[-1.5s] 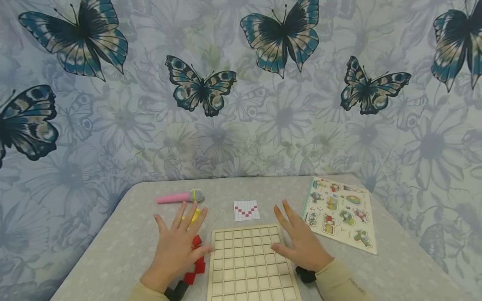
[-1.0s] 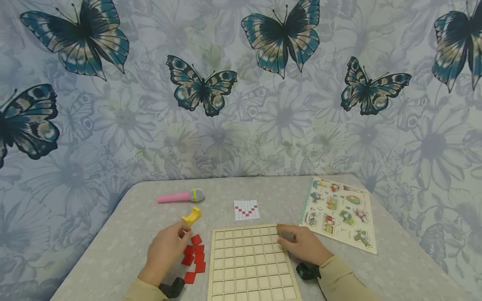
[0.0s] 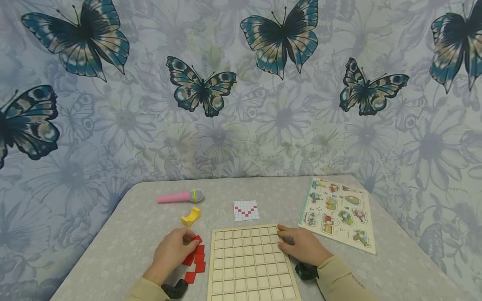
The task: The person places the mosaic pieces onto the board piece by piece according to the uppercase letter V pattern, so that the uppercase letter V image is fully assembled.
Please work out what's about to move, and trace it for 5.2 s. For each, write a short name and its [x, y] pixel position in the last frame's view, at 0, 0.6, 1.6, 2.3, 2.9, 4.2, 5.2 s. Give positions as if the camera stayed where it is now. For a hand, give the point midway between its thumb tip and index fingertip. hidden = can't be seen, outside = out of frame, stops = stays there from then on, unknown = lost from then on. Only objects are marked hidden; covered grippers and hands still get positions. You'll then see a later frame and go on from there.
red square mosaic tile: [197, 240] [197, 238] [211, 236] [251, 273] [252, 280] stops
left hand: [191, 241] [191, 240] [203, 232] [244, 265] [247, 275] [250, 290] [185, 239]

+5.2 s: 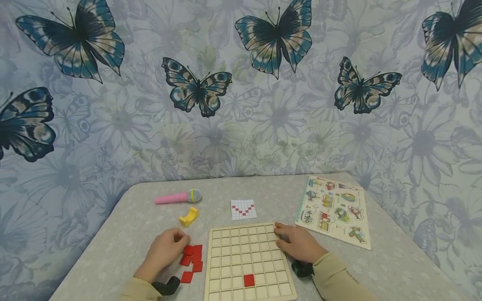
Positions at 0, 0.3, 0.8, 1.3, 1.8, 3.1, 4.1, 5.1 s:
red square mosaic tile: [188, 250] [188, 250] [191, 251] [189, 250] [190, 250] [209, 245] [237, 267] [237, 270]
left hand: [183, 239] [183, 240] [186, 245] [185, 249] [184, 245] [203, 240] [230, 263] [231, 266]

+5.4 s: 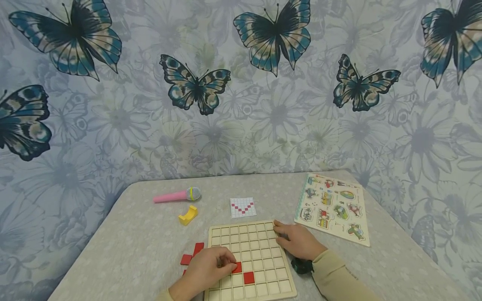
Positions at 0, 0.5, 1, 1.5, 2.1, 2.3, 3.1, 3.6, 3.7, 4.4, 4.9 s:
red square mosaic tile: [199, 247] [199, 247] [200, 246] [200, 245] [202, 241] [211, 244] [225, 255] stops
left hand: [230, 264] [201, 237] [193, 246] [194, 245] [194, 239] [203, 241] [217, 251] [218, 252] stops

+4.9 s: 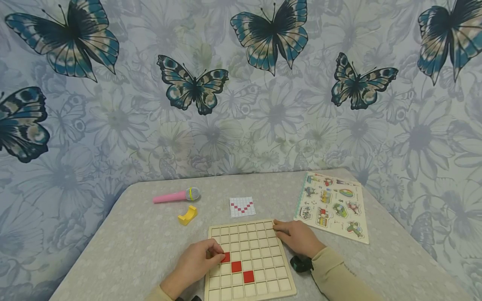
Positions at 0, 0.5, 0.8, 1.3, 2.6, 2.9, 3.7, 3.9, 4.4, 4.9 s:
red square mosaic tile: [186, 260] [186, 260] [186, 260] [186, 260] [186, 247] [188, 246] [215, 246] stops
left hand: [218, 255] [219, 254] [211, 245] [190, 246] [181, 247] [184, 245] [209, 243] stops

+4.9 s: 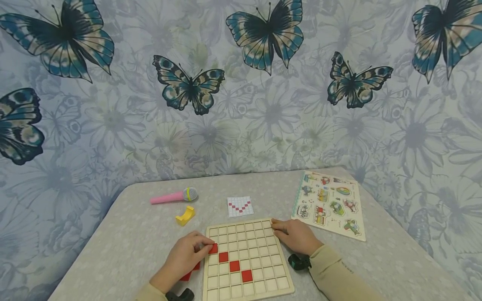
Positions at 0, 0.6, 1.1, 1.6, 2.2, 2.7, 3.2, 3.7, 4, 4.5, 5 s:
red square mosaic tile: [194, 256] [194, 256] [194, 256] [194, 256] [193, 257] [194, 256] [193, 255] [193, 253] [193, 252] [195, 248] [203, 241]
left hand: [208, 246] [208, 247] [207, 246] [197, 244] [189, 250] [188, 256] [188, 256] [189, 252] [187, 249] [190, 243] [195, 236]

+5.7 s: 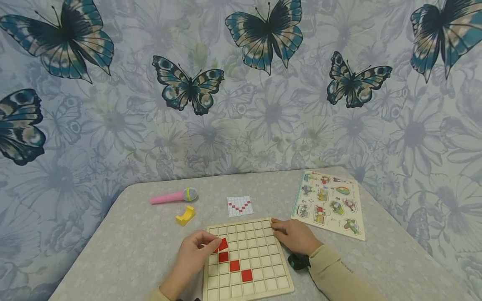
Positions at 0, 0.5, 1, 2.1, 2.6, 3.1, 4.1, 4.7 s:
red square mosaic tile: [222, 244] [234, 251] [247, 252] [256, 262] stops
left hand: [215, 240] [225, 247] [237, 247] [250, 260] [248, 259] [211, 232] [192, 260] [188, 262]

